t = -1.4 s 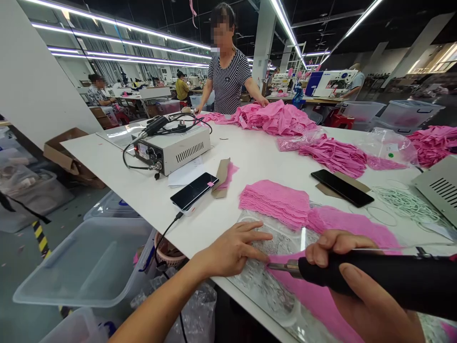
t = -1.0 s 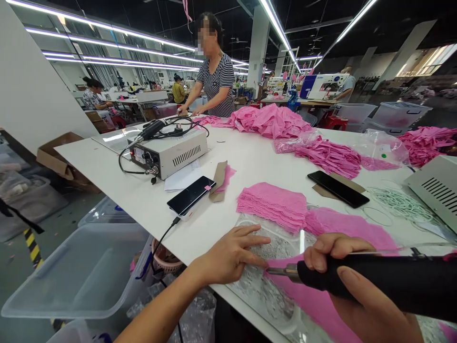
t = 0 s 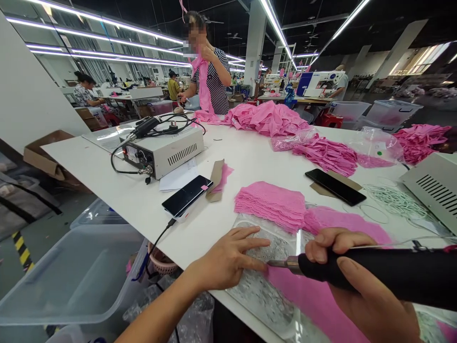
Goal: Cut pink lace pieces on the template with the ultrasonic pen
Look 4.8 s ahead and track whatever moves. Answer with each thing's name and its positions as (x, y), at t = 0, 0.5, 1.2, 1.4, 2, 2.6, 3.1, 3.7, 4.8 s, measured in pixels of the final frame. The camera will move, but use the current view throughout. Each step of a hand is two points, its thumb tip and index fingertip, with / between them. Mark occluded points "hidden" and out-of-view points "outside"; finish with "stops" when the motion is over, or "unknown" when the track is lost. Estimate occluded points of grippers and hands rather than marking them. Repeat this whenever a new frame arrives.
black ultrasonic pen: (409, 267) (447, 263) outside outside outside outside outside (452, 263) outside
left hand: (237, 262)/(266, 273) (240, 258)/(274, 265) (235, 255)/(272, 265) (236, 254)/(270, 263) (307, 281)/(316, 279) (303, 284)/(314, 280) (282, 287)/(295, 273) (259, 289)/(273, 276) (263, 279)/(280, 272)

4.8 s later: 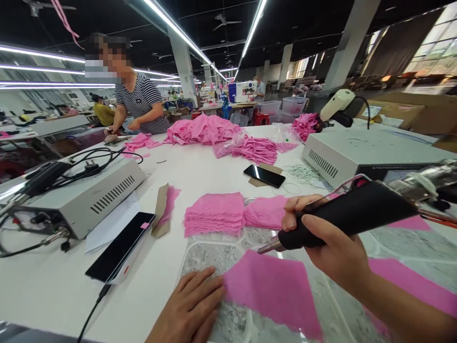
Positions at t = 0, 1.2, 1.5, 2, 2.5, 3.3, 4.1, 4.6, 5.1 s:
black ultrasonic pen: (346, 212) (451, 241) (450, 236) (445, 239) (439, 239) (448, 241) (454, 247) outside (442, 251)
left hand: (215, 308)/(230, 289) (303, 314)/(303, 286) (309, 323)/(305, 285) (310, 327)/(306, 286) (313, 329)/(307, 287) (305, 327)/(308, 288) (308, 329)/(308, 289) (306, 342)/(309, 304) (295, 328)/(295, 287)
right hand: (302, 217)/(304, 214) (391, 234)/(387, 230) (392, 230)/(386, 226) (390, 232)/(384, 227) (390, 233)/(382, 230) (393, 236)/(390, 235) (402, 243)/(393, 243) (422, 259)/(398, 257) (400, 245)/(388, 243)

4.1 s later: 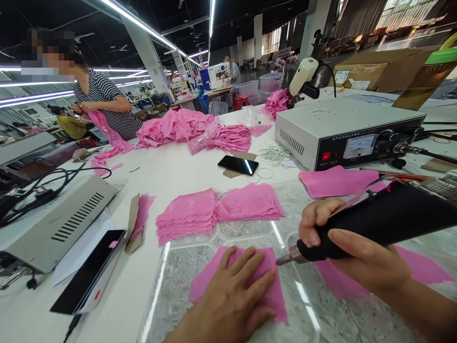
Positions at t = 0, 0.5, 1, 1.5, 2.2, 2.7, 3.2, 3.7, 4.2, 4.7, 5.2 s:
black ultrasonic pen: (371, 224) (375, 236) (362, 229) (333, 232) (313, 230) (288, 231) (381, 190) (453, 198) (432, 199) (435, 195) (430, 196)
left hand: (274, 315)/(275, 275) (270, 328)/(275, 291) (260, 318)/(262, 277) (233, 304)/(236, 266) (233, 304)/(234, 264) (236, 309)/(235, 264) (227, 292)/(232, 262) (361, 327)/(342, 285) (375, 340)/(340, 288) (381, 334)/(337, 272) (376, 330)/(335, 271)
right hand: (329, 228)/(326, 227) (341, 244)/(327, 242) (328, 230)/(323, 227) (299, 225)/(301, 223) (281, 223)/(284, 219) (258, 229)/(263, 227) (326, 195)/(330, 187) (390, 199)/(387, 195) (375, 200)/(375, 198) (379, 195)/(377, 193) (373, 197)/(369, 194)

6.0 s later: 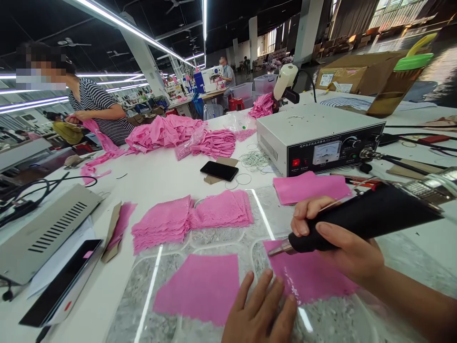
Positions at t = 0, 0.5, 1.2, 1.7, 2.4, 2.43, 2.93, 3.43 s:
black ultrasonic pen: (357, 217) (375, 222) (380, 220) (409, 207) (394, 205) (394, 205) (429, 198) (424, 196)
left hand: (295, 332)/(293, 297) (293, 336)/(294, 302) (295, 332)/(291, 301) (295, 296)/(282, 260) (288, 291)/(277, 260) (286, 290)/(277, 260) (276, 284)/(276, 260) (268, 279)/(274, 259)
right hand: (316, 222)/(315, 219) (334, 227)/(326, 222) (341, 220)/(334, 215) (352, 205)/(354, 201) (346, 204)/(345, 202) (344, 204)/(344, 203) (376, 197)/(373, 195) (373, 197)/(371, 195)

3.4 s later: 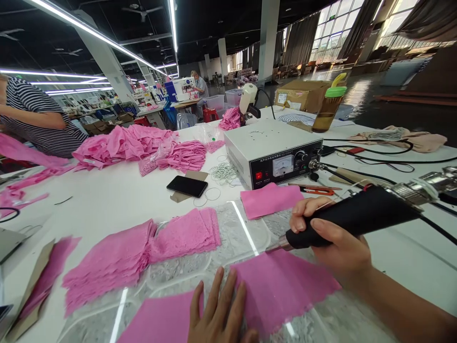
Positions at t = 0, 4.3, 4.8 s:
black ultrasonic pen: (350, 217) (455, 255) (404, 273)
lined pink lace piece: (282, 286) (282, 286) (264, 267)
left hand: (239, 311)/(244, 286) (328, 340)/(319, 339) (317, 276)/(317, 272)
right hand: (315, 219)/(314, 216) (435, 240)/(446, 233) unknown

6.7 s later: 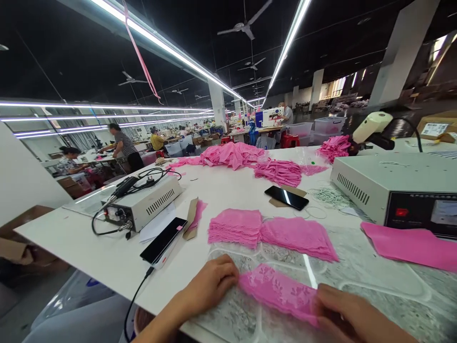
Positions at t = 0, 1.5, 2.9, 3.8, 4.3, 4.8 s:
lined pink lace piece: (278, 295) (292, 233) hidden hidden hidden hidden
lined pink lace piece: (278, 290) (291, 231) hidden hidden hidden hidden
sheer pink lace piece: hidden hidden (285, 288) (389, 297) (416, 303) (416, 303)
sheer pink lace piece: hidden hidden (278, 302) (285, 291) (291, 290) (290, 292)
left hand: (237, 274)/(240, 286) (292, 241)/(283, 229) (241, 302)/(259, 292) (266, 329)/(282, 314) (280, 312)/(290, 302) (280, 316)/(288, 292)
right hand: (314, 310)/(325, 330) (298, 235)/(296, 231) (305, 288)/(303, 300) (381, 268)/(396, 287) (321, 303)/(319, 314) (337, 326)/(324, 317)

